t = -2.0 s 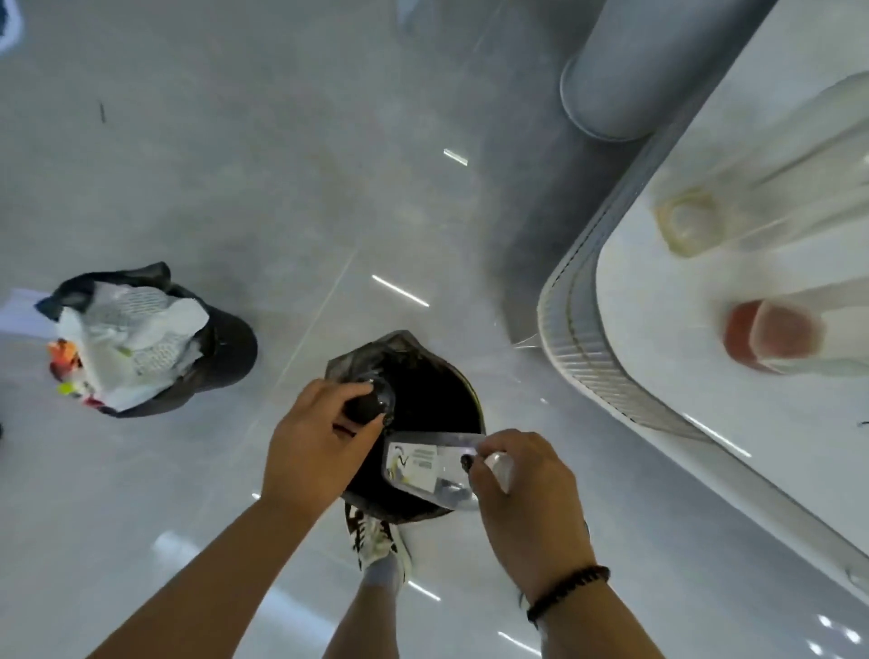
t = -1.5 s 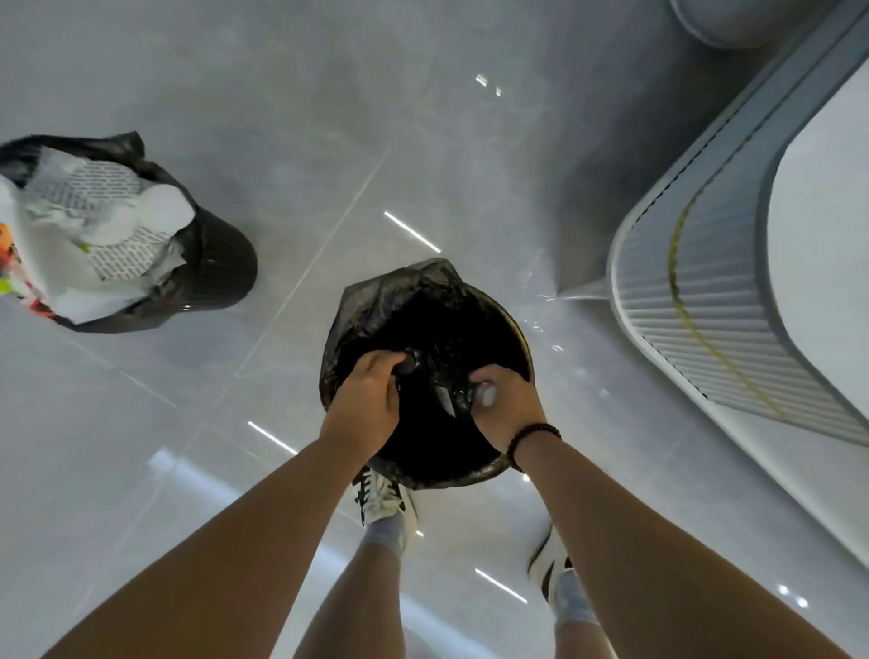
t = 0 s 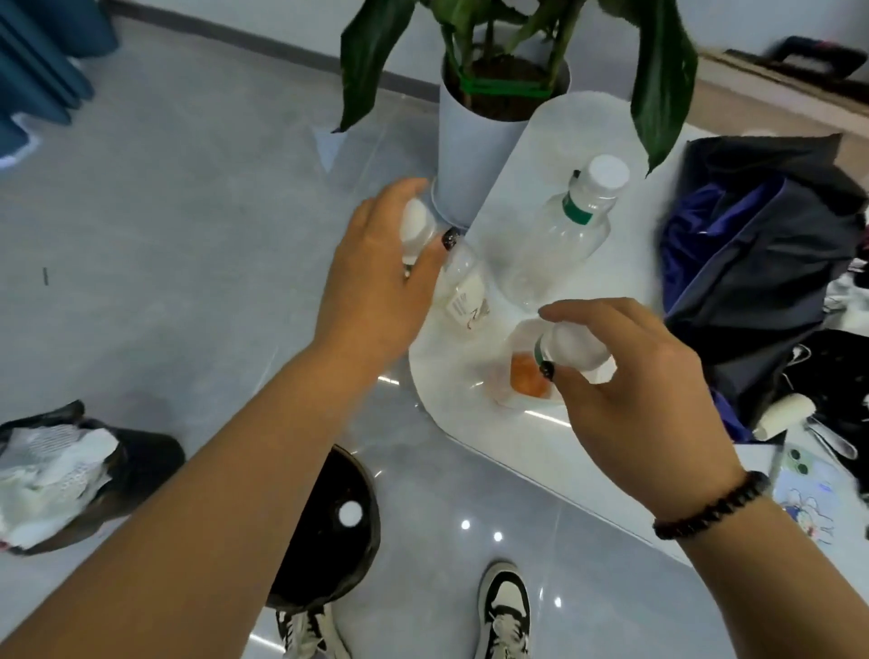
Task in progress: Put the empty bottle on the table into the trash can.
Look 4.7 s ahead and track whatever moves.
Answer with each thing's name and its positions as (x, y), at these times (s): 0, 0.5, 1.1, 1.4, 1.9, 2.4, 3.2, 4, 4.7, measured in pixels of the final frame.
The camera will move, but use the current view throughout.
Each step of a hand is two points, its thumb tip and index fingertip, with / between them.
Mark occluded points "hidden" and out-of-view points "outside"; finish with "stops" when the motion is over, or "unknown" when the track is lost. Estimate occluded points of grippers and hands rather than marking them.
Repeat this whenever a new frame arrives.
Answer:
clear bottle with yellowish residue: (448, 268) (214, 477) (296, 539) (279, 538) (278, 553) stops
clear bottle with red residue: (551, 361) (318, 463) (315, 468) (311, 475) (313, 479) stops
clear bottle with green neck band: (559, 242) (559, 242) (559, 242) (559, 242) (559, 242) (559, 242) (297, 443) (258, 505) (308, 515)
round trash can with black liner: (326, 533) (326, 533) (326, 533) (326, 533) (326, 533) (326, 533) (326, 533) (326, 533) (315, 519)
left hand: (446, 234)/(424, 177) (169, 496)/(134, 464) (253, 553)/(249, 527) (222, 545)/(227, 532) (316, 389)/(318, 381) (561, 209)/(549, 172) (242, 559)/(235, 526) (191, 562)/(191, 548) (205, 533)/(212, 523)
right hand: (553, 366)/(541, 310) (259, 467)/(242, 428) (278, 476)/(269, 460) (288, 480)/(286, 459) (371, 383)/(354, 370) (565, 193)/(588, 120) (272, 440)/(262, 413) (264, 485)/(277, 469) (351, 502)/(363, 487)

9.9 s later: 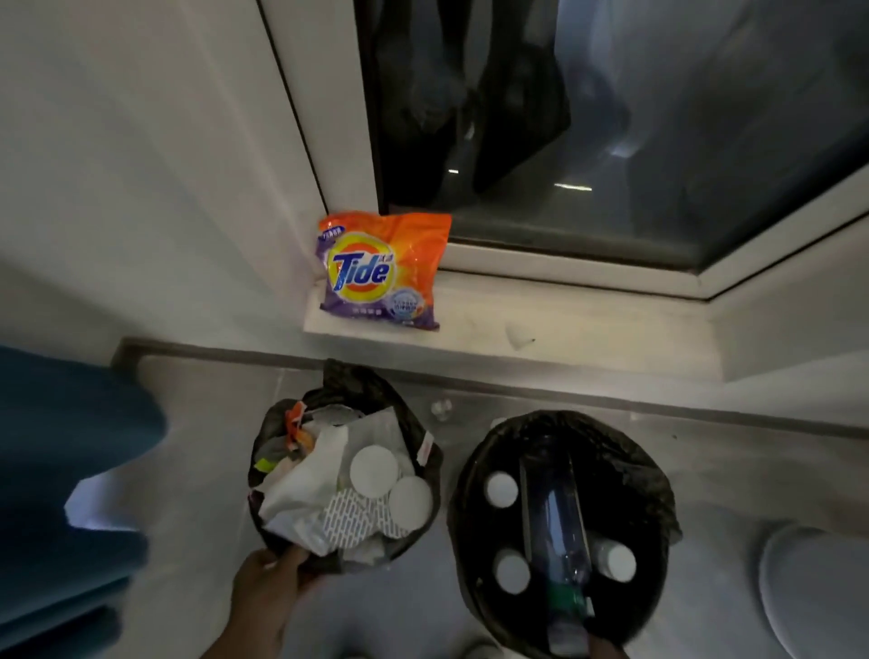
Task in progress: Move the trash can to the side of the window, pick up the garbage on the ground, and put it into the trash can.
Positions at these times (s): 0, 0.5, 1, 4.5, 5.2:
crumpled white paper scrap: (441, 409) (441, 409) (441, 409) (462, 420) (391, 494)
pair of white round pads: hidden (521, 447) (521, 447) (497, 422) (508, 485)

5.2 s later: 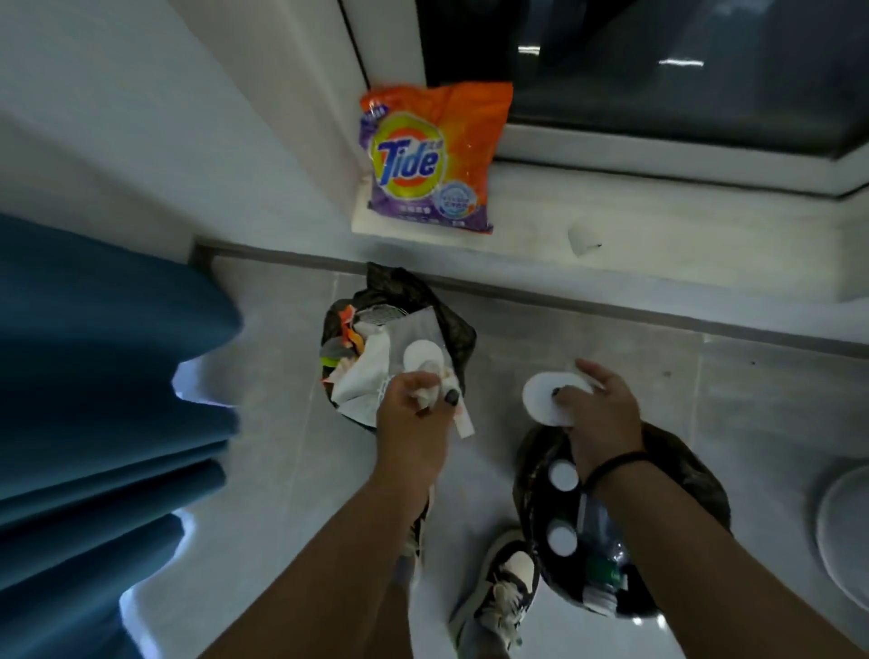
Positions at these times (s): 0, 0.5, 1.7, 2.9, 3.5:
round trash can with black liner: (622, 519) (622, 519) (622, 519) (583, 471) (561, 411)
crumpled white paper scrap: (434, 394) (335, 325) (385, 304) (392, 312) (392, 312)
pair of white round pads: (554, 397) (418, 358) (428, 362) stops
left hand: (453, 392)/(439, 383) (348, 338)/(334, 327) (364, 294)/(379, 290) (544, 475)/(531, 424) (525, 483)/(502, 431)
right hand: (559, 388)/(576, 361) (411, 359)/(429, 339) (528, 377)/(530, 358) (662, 497)/(674, 498) (614, 470)/(651, 430)

